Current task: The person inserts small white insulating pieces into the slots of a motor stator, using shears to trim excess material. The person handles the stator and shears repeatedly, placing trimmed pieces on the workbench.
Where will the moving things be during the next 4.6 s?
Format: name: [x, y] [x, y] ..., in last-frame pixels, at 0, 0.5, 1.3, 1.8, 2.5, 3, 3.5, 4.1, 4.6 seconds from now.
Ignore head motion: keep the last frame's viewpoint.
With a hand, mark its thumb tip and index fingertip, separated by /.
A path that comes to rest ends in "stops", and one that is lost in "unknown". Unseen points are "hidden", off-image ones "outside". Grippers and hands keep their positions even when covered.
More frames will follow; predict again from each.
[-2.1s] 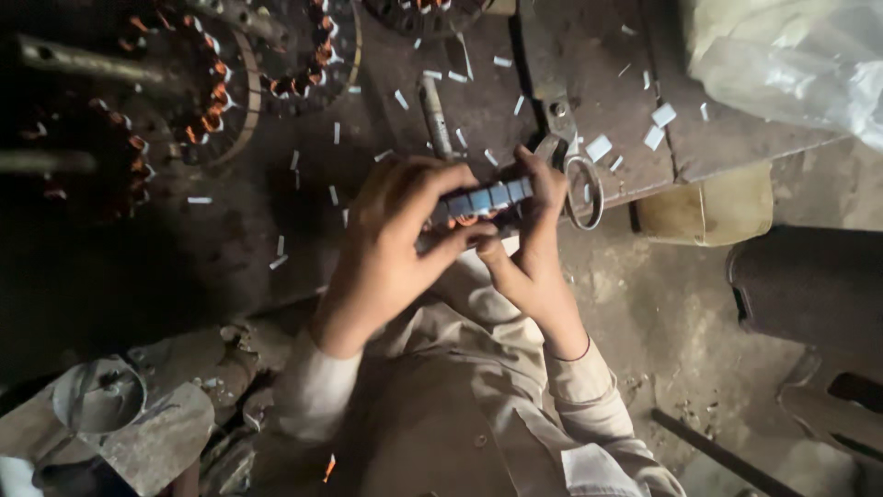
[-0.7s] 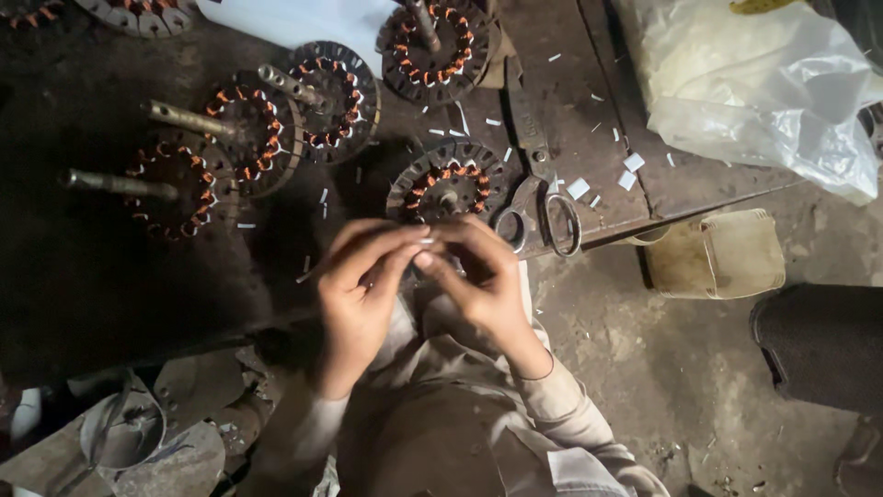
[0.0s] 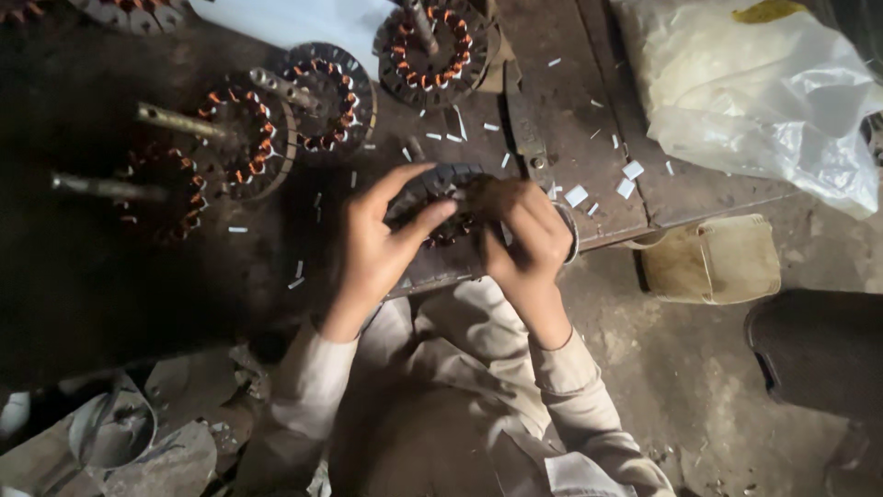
copper-wound motor stator with shaft: [439, 204] [442, 202] [443, 206] [451, 208] [453, 208] [448, 226] [452, 242] [456, 245] [462, 221]
small white insulating piece: [455, 222] [458, 215] [461, 218] [467, 220] [475, 221] hidden hidden hidden hidden
left hand: [450, 206]/[436, 172] [452, 222]/[445, 180] [445, 226]/[447, 187] [456, 227]/[465, 184] [457, 229]/[461, 190] [465, 253]/[442, 212] [474, 280]/[461, 238] [469, 285]/[467, 246] [450, 263]/[456, 217]
right hand: [488, 220]/[487, 200] [475, 232]/[482, 227] [487, 247]/[473, 219] [490, 257]/[482, 228] [507, 244]/[481, 220] [479, 257]/[506, 206] [468, 291]/[502, 243] [475, 313]/[507, 247] [472, 266]/[498, 209]

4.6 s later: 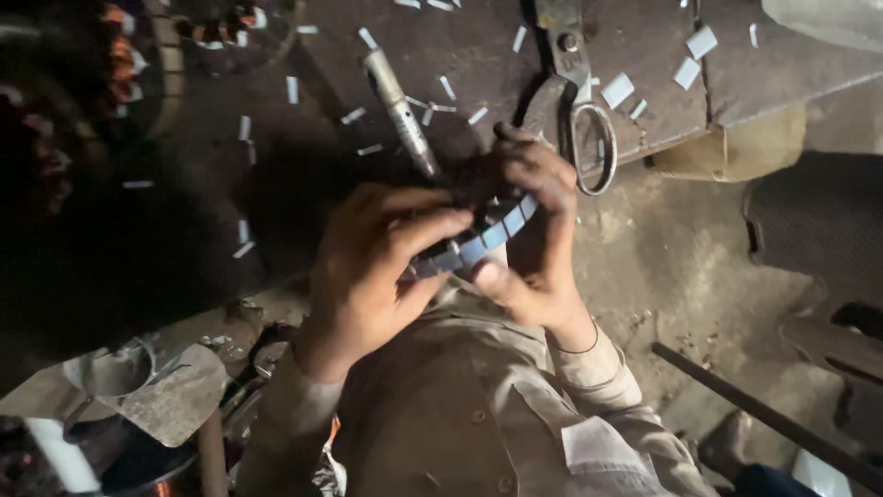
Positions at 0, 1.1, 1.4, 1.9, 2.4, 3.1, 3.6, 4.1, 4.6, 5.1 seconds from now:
copper-wound motor stator with shaft: [466, 228] [485, 178] [470, 224] [459, 202] [474, 201] [476, 188] stops
large metal shears: [568, 44] [568, 44] [568, 44] [568, 44] [568, 44] [561, 110] [556, 208] [535, 226] [542, 215] [555, 219]
small white insulating square: [617, 90] [617, 90] [617, 90] [617, 90] [617, 90] [617, 90] [617, 90] [588, 115] [590, 104] [601, 115]
left hand: [451, 258]/[457, 214] [454, 194]/[457, 136] [452, 190]/[441, 146] [454, 162]/[403, 145] [455, 172]/[437, 165] [526, 296]/[549, 305] [594, 197]/[627, 180] [640, 142]/[654, 126] [662, 109]/[668, 82] [658, 117]/[673, 96]
right hand: [481, 265]/[517, 178] [498, 163]/[554, 66] [470, 211]/[529, 178] [470, 184]/[487, 145] [471, 189]/[489, 151] [543, 261]/[601, 228] [534, 280]/[547, 276] [526, 321]/[512, 300] [509, 283]/[517, 266] [521, 244]/[546, 265]

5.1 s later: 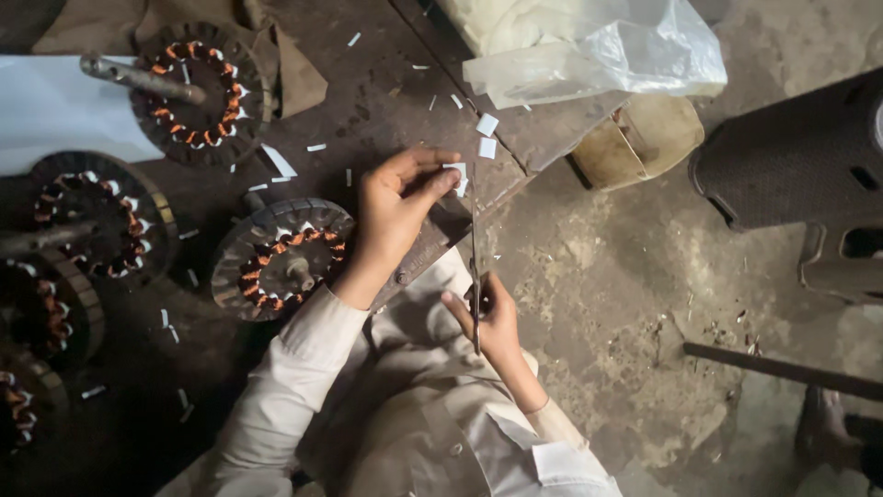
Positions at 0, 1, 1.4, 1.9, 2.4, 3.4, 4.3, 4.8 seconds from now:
copper-wound motor stator with shaft: [290, 261] [290, 261] [290, 261] [290, 261] [290, 261] [462, 263] [275, 361] [317, 342]
large metal shears: [475, 255] [485, 220] [479, 149] [420, 155] stops
small white insulating square: [455, 175] [483, 164] [462, 193] hidden hidden hidden hidden hidden
left hand: [452, 176]/[454, 159] [470, 168]/[467, 156] [457, 193]/[448, 182] [429, 193]/[434, 186] [432, 217]/[423, 211] [405, 335]/[376, 312] [247, 435]/[207, 442] [276, 406]/[237, 413]
right hand: [440, 290]/[471, 295] [489, 275]/[511, 269] [509, 220]/[534, 167] [495, 268]/[509, 217] [501, 242]/[512, 205] [403, 317]/[407, 271] [374, 218]/[376, 202] [399, 293]/[393, 284]

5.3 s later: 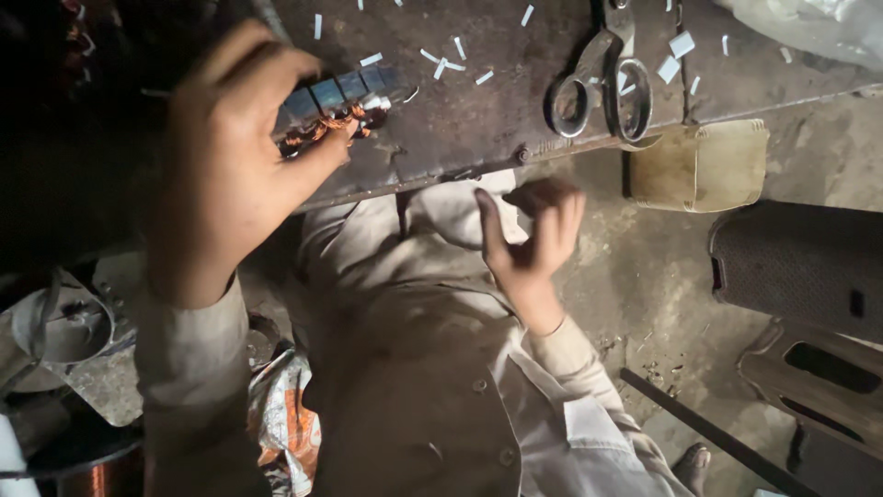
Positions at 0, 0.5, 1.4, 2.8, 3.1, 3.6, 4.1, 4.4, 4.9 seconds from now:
copper-wound motor stator with shaft: [331, 110] [340, 126] [322, 114] [312, 105] [312, 114] [303, 168] [306, 187] [317, 182] [353, 183]
small white insulating square: hidden [454, 204] [389, 112] [372, 105] [361, 130] [343, 170] hidden hidden hidden
left hand: [339, 132]/[310, 92] [354, 133]/[322, 99] [354, 139]/[318, 83] [351, 133]/[315, 71] [347, 149]/[316, 81] [350, 187]/[287, 135] [359, 209]/[301, 162] [368, 222]/[316, 170] [394, 225]/[350, 164]
right hand: [480, 195]/[506, 186] [461, 194]/[463, 191] [406, 124]/[420, 115] [413, 159]/[387, 118] [398, 173]/[370, 121] [343, 222]/[361, 88] [355, 221]/[361, 139] [359, 209]/[372, 152] [374, 225]/[406, 127]

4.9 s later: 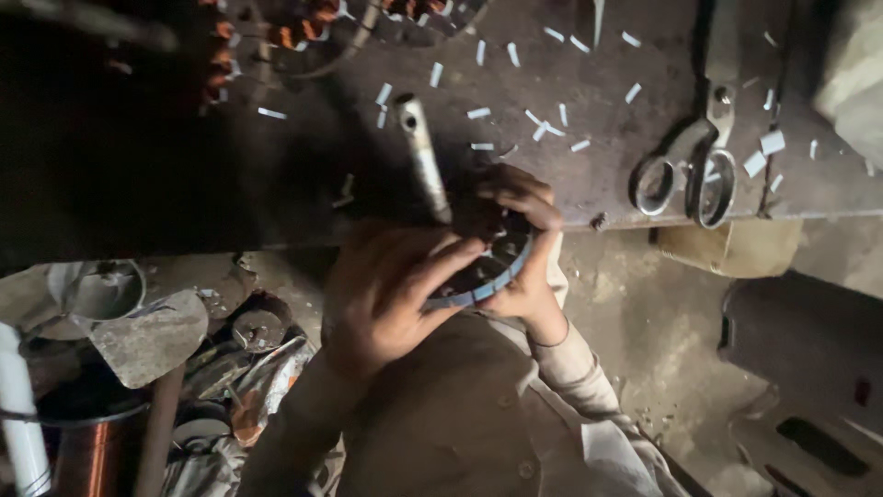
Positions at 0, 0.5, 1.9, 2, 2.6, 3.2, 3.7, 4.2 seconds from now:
copper-wound motor stator with shaft: [458, 251] [464, 258] [474, 175] [475, 176] [478, 192] [519, 192] [573, 211] [568, 206]
left hand: [478, 292]/[467, 241] [487, 292]/[482, 249] [468, 187]/[466, 185] [469, 188]/[472, 180] [464, 202]/[481, 205] [490, 202]/[523, 210] [540, 208]/[569, 224] [577, 244]/[600, 174]
right hand: [455, 284]/[507, 201] [451, 268]/[512, 200] [496, 215]/[518, 188] [495, 217]/[518, 191] [492, 227]/[522, 215] [490, 224]/[552, 209] [547, 242]/[605, 237] [567, 226]/[613, 209]

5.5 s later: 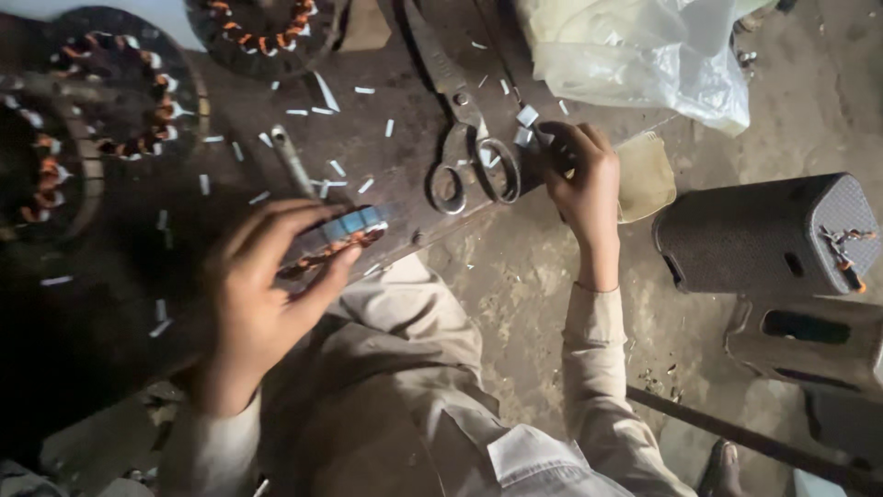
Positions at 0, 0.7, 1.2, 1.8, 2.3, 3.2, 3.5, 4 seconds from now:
copper-wound motor stator with shaft: [328, 239] [330, 228] [361, 242] [335, 241] [312, 239] [325, 239] [332, 239] [334, 238]
small white insulating square: [523, 137] [523, 137] [523, 137] [553, 118] [382, 251] [343, 254] stops
left hand: [346, 247]/[327, 215] [353, 239]/[326, 203] [378, 244]/[357, 206] [355, 252]/[327, 219] [336, 253]/[303, 216] [343, 264]/[314, 215] stops
right hand: [541, 152]/[542, 128] [546, 130]/[531, 113] [576, 145]/[586, 120] [558, 120]/[552, 105] [418, 234]/[412, 233] [379, 252]/[348, 245] [371, 250]/[344, 245] [385, 254]/[341, 239]

